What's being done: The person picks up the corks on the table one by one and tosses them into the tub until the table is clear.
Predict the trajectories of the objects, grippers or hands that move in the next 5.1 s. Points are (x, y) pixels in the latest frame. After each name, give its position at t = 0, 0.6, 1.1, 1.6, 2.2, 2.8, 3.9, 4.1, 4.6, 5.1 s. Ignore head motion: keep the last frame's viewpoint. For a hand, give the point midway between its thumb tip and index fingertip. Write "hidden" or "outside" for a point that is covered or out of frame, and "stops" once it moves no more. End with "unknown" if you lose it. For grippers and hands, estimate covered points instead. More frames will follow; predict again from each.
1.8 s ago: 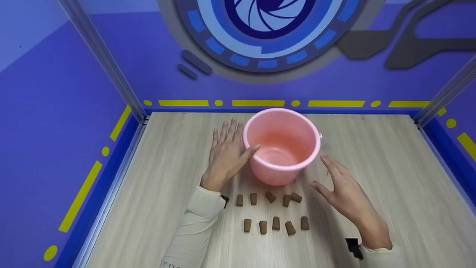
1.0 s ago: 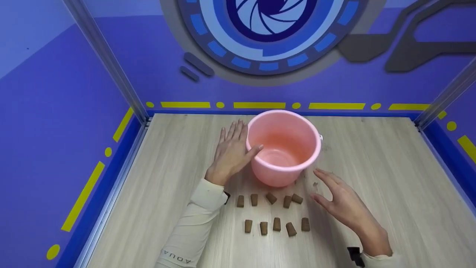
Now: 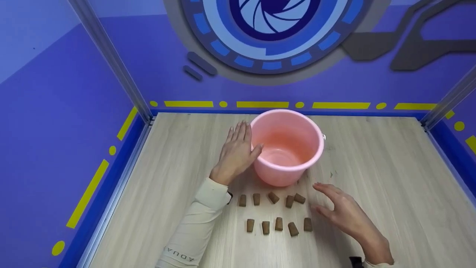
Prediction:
right hand: (316, 198) (314, 204) (312, 209) (309, 216) (307, 221) (305, 225) (304, 228) (305, 226) stops

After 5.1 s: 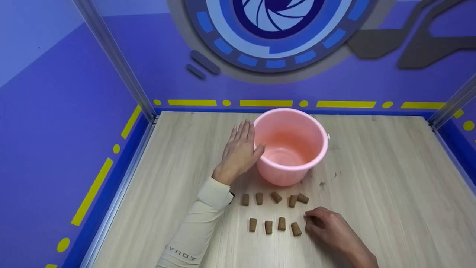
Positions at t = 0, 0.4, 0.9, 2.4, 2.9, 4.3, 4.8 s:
brown cork: (309, 223) (310, 221) (310, 219) (315, 203) (315, 197) (318, 177) (319, 169)
right hand: (308, 223) (308, 221) (309, 220) (313, 206) (313, 201) (316, 180) (318, 172)

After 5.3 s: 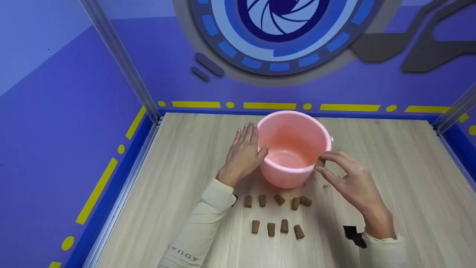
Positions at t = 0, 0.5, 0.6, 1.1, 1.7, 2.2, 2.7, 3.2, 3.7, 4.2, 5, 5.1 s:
brown cork: (320, 163) (316, 155) (316, 155) (311, 153) (309, 153) (306, 159) hidden hidden hidden hidden hidden hidden
right hand: (320, 167) (318, 160) (317, 159) (312, 157) (309, 157) (309, 157) (310, 157) (313, 161) (316, 164) (318, 167) (321, 173) (321, 174)

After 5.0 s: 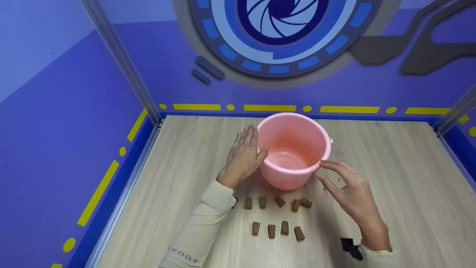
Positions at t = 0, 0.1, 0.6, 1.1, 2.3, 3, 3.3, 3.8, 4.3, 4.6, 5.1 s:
right hand: (321, 174) (321, 175) (323, 180) (320, 184) (314, 192) (312, 196) (310, 198) (307, 200) (306, 202) stops

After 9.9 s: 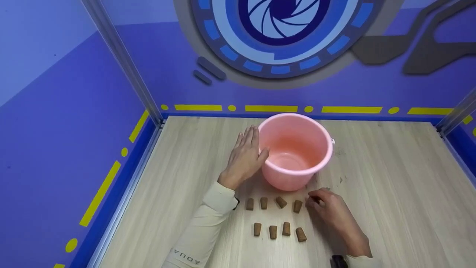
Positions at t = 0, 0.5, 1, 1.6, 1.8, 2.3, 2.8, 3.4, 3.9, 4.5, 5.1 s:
brown cork: (314, 199) (316, 197) (316, 193) (318, 190) (319, 189) (321, 185) (322, 182) (321, 176) (320, 168) (317, 161) (314, 158)
right hand: (311, 201) (312, 199) (314, 196) (315, 192) (315, 191) (318, 189) (318, 184) (319, 178) (318, 171) (314, 165) (312, 161)

